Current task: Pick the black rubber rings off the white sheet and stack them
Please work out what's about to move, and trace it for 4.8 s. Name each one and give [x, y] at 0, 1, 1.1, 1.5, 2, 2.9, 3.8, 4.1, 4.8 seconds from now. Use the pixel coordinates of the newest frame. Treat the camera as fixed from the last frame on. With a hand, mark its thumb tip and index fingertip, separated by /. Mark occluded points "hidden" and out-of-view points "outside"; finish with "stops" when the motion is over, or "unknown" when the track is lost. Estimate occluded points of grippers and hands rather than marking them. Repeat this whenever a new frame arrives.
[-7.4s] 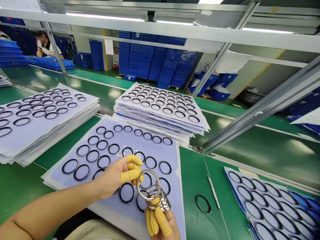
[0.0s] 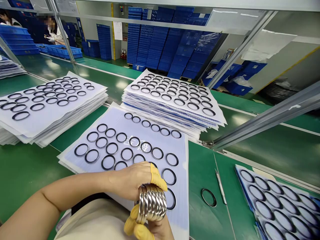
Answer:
stack of shiny rings: [151, 203] [152, 209] [156, 211] [161, 205] [159, 207] [157, 209] [150, 207] [151, 200] [150, 195]
left hand: [156, 195]/[165, 197] [158, 197]/[159, 200] [153, 197]/[159, 198] [136, 185]/[144, 186] [150, 218]/[139, 232] [155, 205]/[148, 214] [146, 198]/[150, 207] [150, 196]/[146, 204] [152, 191]/[146, 201]

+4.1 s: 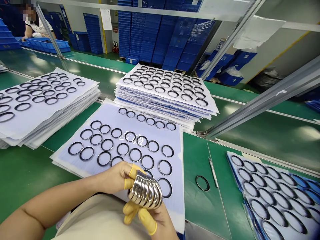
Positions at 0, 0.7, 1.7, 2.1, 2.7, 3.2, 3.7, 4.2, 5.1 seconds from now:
stack of shiny rings: [146, 191] [145, 186] [152, 198] [159, 195] [154, 191] [149, 189] [155, 195] [153, 202] [145, 188]
left hand: [145, 187]/[142, 195] [147, 183]/[142, 192] [144, 192]/[145, 203] [140, 185]/[145, 190] [149, 195]/[144, 196] [140, 209]/[141, 197] [145, 211]/[147, 221] [148, 191]/[145, 206] [140, 189]/[135, 193]
right hand: [141, 211]/[127, 207] [151, 203]/[131, 204] [141, 218]/[135, 200] [144, 205]/[141, 194] [142, 192]/[137, 194] [148, 190]/[139, 193] [133, 207]/[133, 178] outside/[144, 176] [154, 203]/[145, 182]

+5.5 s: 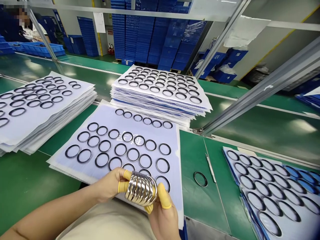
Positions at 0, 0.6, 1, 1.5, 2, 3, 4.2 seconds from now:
stack of shiny rings: [142, 189] [143, 186] [143, 186] [144, 183] [137, 174] [144, 192] [143, 197]
dark shiny ring: hidden hidden hidden hidden [200, 167] [191, 176] [191, 176]
left hand: [139, 195]/[134, 193] [143, 193]/[140, 192] [143, 194]/[139, 193] [145, 191]/[140, 188] [140, 176]/[139, 175] [144, 192]/[140, 200] [125, 228]/[131, 239]
right hand: [160, 183]/[150, 201] [144, 201]/[141, 187] [148, 202]/[140, 195] [150, 196]/[144, 193] [200, 178]/[202, 176] [143, 206]/[134, 215] [134, 226]/[123, 197]

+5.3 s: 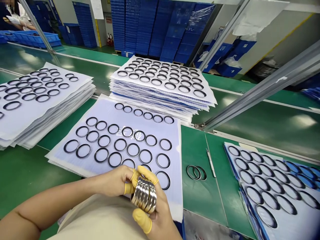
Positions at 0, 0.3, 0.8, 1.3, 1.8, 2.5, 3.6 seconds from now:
stack of shiny rings: [145, 195] [145, 190] [148, 186] [146, 185] [143, 188] [150, 193] [144, 183]
left hand: [146, 196]/[135, 199] [141, 185]/[138, 194] [139, 180]/[147, 190] [140, 181]/[149, 188] [136, 182]/[143, 187] [131, 215]/[143, 214] [141, 181]/[144, 188]
right hand: [137, 213]/[139, 173] [139, 210]/[138, 178] [150, 196]/[142, 172] [152, 198]/[144, 168] [139, 224]/[125, 204] [144, 229]/[134, 174] [144, 205]/[134, 186]

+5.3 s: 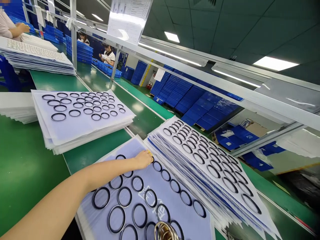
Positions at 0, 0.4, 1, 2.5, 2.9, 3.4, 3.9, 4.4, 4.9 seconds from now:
stack of shiny rings: hidden [167, 196] [147, 150] [145, 159] [146, 162] [154, 174] hidden hidden hidden
left hand: [152, 165]/[154, 160] [138, 159]/[142, 159] [100, 183]/[107, 181] [100, 184]/[107, 182] [100, 184]/[106, 182] [99, 185]/[106, 182] [99, 186]/[106, 183] [100, 187]/[106, 184] [114, 162]/[116, 165]

